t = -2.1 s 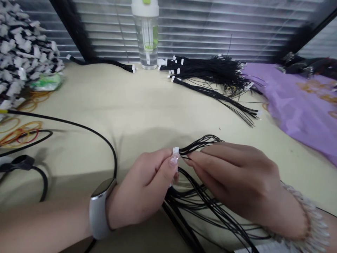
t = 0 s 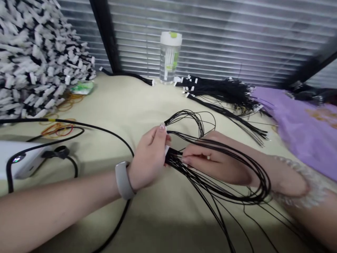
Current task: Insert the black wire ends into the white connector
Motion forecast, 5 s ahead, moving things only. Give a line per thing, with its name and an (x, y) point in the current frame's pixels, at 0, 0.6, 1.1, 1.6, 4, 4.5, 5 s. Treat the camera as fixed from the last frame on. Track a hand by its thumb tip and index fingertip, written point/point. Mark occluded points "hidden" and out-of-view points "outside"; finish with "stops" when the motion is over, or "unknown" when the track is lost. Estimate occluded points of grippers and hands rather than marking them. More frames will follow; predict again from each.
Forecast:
black wire bundle with white connectors: (200, 165) (200, 165) (201, 164) (207, 167) (200, 164) (203, 168) (202, 169)
left hand: (169, 125)/(169, 144) (170, 126)/(169, 147) (172, 128)/(170, 147) (178, 137)/(176, 155) (168, 126)/(166, 144) (171, 129)/(171, 147) (173, 132)/(172, 148)
right hand: (186, 157)/(194, 165) (194, 160)/(198, 169) unknown

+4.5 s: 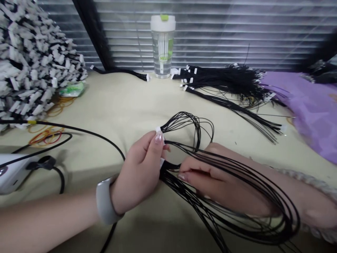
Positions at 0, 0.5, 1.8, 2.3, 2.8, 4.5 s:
black wire bundle with white connectors: (200, 179) (199, 180) (200, 175) (201, 171) (203, 177) (195, 191)
left hand: (161, 132)/(162, 153) (162, 136)/(164, 154) (162, 130)/(161, 150) (160, 130)/(159, 149) (162, 133)/(164, 154) (176, 145)/(174, 169)

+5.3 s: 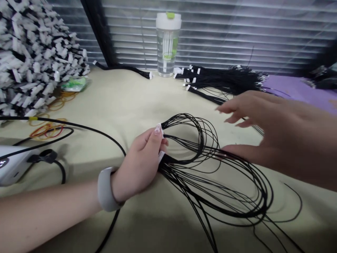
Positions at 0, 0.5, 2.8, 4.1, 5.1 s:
black wire bundle with white connectors: (199, 171) (200, 179) (203, 181) (201, 188) (204, 189)
left hand: (163, 127)/(162, 146) (163, 126)/(163, 148) (172, 135)/(170, 157) (180, 146)/(177, 163) (181, 145)/(178, 163)
right hand: (223, 145)/(227, 117) (195, 183)/(206, 195) (228, 122)/(222, 119) (198, 145)/(204, 154) (193, 143)/(193, 148)

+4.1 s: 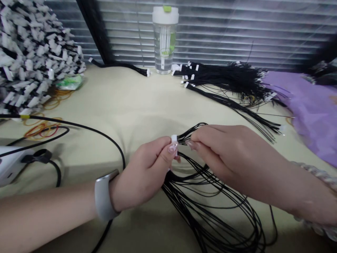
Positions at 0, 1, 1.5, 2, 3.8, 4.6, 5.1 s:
black wire bundle with white connectors: (197, 186) (201, 188) (196, 169) (200, 178) (204, 186) (203, 193) (206, 200)
left hand: (177, 144)/(174, 162) (178, 144)/(175, 162) (158, 126)/(157, 145) (162, 131)/(164, 151) (174, 145)/(173, 165) (189, 163)/(183, 184) (192, 166)/(182, 188)
right hand: (195, 143)/(201, 152) (189, 141)/(190, 146) (219, 192)/(249, 189) (183, 172)/(202, 182) unknown

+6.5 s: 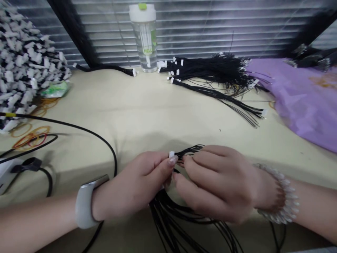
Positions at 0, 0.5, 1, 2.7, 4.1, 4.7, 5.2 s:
black wire bundle with white connectors: (182, 204) (184, 179) (182, 181) (190, 190) (186, 200) (184, 202) (185, 207)
left hand: (177, 158)/(168, 178) (146, 131)/(149, 155) (150, 132)/(151, 157) (160, 145)/(160, 167) (175, 161)/(165, 187) (175, 161)/(163, 186) (177, 168)/(163, 191)
right hand: (184, 187)/(178, 181) (190, 165)/(217, 115) (182, 191)/(185, 196) (269, 106)/(296, 50) (222, 201)/(206, 200) (214, 197)/(200, 198) unknown

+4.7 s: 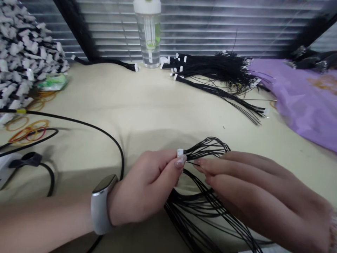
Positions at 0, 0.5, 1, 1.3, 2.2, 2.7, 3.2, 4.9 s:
black wire bundle with white connectors: (197, 197) (198, 201) (201, 206) (197, 202) (194, 172) (197, 176) (199, 180) (198, 173)
left hand: (186, 156)/(173, 181) (189, 164)/(173, 186) (190, 170)/(177, 192) (183, 157)/(172, 180) (156, 127)/(156, 154) (162, 140)/(166, 162) (165, 142)/(168, 165) (155, 128)/(158, 151)

